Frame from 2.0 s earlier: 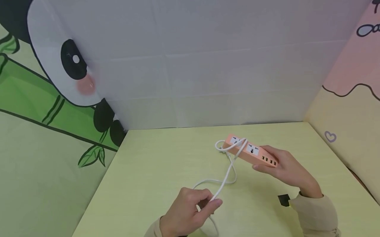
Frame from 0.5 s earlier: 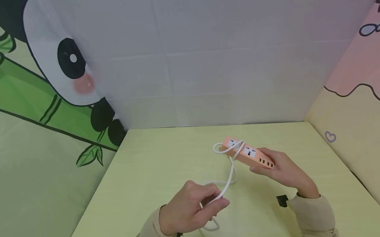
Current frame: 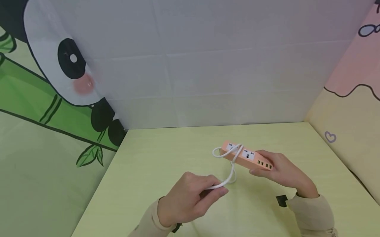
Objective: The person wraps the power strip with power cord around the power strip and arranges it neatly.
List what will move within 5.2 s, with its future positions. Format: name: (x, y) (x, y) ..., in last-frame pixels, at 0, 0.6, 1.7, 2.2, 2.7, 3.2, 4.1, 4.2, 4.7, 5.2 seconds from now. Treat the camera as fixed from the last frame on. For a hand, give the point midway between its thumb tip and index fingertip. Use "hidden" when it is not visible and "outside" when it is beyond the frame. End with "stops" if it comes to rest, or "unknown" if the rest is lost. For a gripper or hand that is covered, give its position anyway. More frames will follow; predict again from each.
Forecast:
peach power strip with white cord: (246, 157) (247, 159) (235, 166) (234, 168) (234, 172) (238, 169) (240, 168) (241, 168) (244, 164) (247, 155)
left hand: (217, 194) (223, 172) (222, 146) (221, 137) (222, 133) (224, 130) (222, 138) (222, 139) (218, 146) (214, 149)
right hand: (244, 164) (244, 167) (234, 172) (233, 175) (233, 178) (237, 175) (240, 173) (240, 172) (243, 168) (246, 160)

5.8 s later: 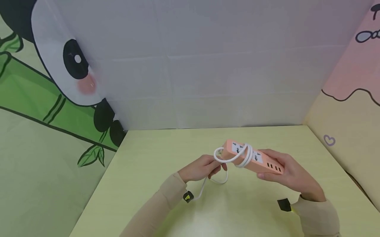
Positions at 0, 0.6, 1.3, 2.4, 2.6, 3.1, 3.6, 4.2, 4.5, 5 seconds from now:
peach power strip with white cord: (252, 159) (252, 155) (255, 148) (253, 149) (253, 150) (252, 151) (250, 153) (248, 156) (246, 160) (241, 167)
left hand: (219, 166) (221, 172) (222, 182) (216, 186) (216, 185) (216, 181) (213, 174) (219, 159) (220, 153) (223, 146)
right hand: (251, 164) (249, 160) (251, 156) (250, 156) (249, 157) (248, 158) (247, 158) (244, 162) (242, 165) (239, 173)

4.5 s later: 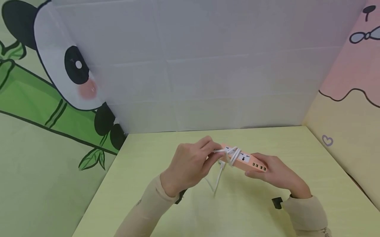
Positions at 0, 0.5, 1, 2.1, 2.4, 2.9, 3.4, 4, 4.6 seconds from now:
peach power strip with white cord: (243, 160) (238, 168) (236, 174) (237, 183) (238, 184) (239, 187) (240, 184) (239, 173) (245, 161)
left hand: (216, 153) (219, 146) (217, 142) (218, 139) (219, 141) (218, 147) (219, 152) (217, 157) (208, 159)
right hand: (240, 165) (237, 174) (235, 180) (237, 188) (238, 190) (239, 191) (240, 189) (238, 178) (243, 166)

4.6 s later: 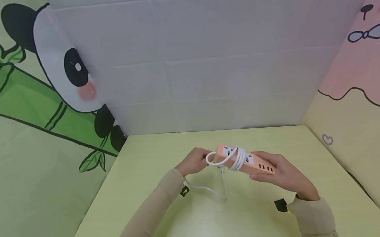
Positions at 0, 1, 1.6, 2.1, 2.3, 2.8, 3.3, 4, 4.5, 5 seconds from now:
peach power strip with white cord: (245, 161) (250, 149) (250, 148) (249, 148) (248, 148) (249, 146) (251, 145) (250, 146) (251, 147) (247, 154)
left hand: (208, 159) (215, 171) (218, 177) (217, 178) (215, 178) (213, 180) (212, 182) (211, 176) (216, 167) (218, 160)
right hand: (243, 166) (248, 155) (246, 155) (247, 155) (246, 155) (246, 154) (248, 152) (247, 153) (248, 155) (244, 160)

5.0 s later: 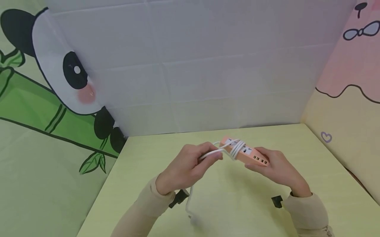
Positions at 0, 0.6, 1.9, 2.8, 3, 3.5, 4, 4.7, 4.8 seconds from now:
peach power strip with white cord: (245, 153) (239, 166) (234, 185) (236, 186) (236, 187) (238, 184) (241, 181) (251, 164) (252, 161)
left hand: (215, 159) (213, 145) (219, 139) (219, 149) (221, 152) (220, 154) (219, 155) (217, 166) (217, 166)
right hand: (242, 159) (237, 172) (235, 192) (237, 191) (237, 192) (238, 187) (241, 184) (250, 167) (252, 164)

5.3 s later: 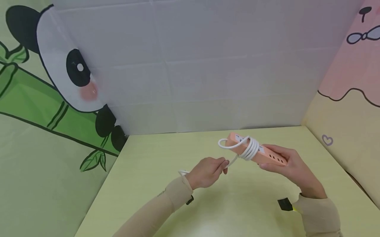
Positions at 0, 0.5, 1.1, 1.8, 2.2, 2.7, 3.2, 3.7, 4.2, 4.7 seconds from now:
peach power strip with white cord: (256, 151) (253, 147) (253, 145) (254, 143) (254, 143) (256, 142) (260, 141) (254, 145) (246, 153) (239, 162)
left hand: (221, 167) (221, 171) (218, 175) (217, 181) (217, 180) (214, 177) (211, 172) (206, 168) (207, 160) (209, 153)
right hand: (255, 155) (252, 152) (251, 150) (253, 147) (253, 147) (254, 146) (257, 146) (252, 149) (245, 157) (238, 165)

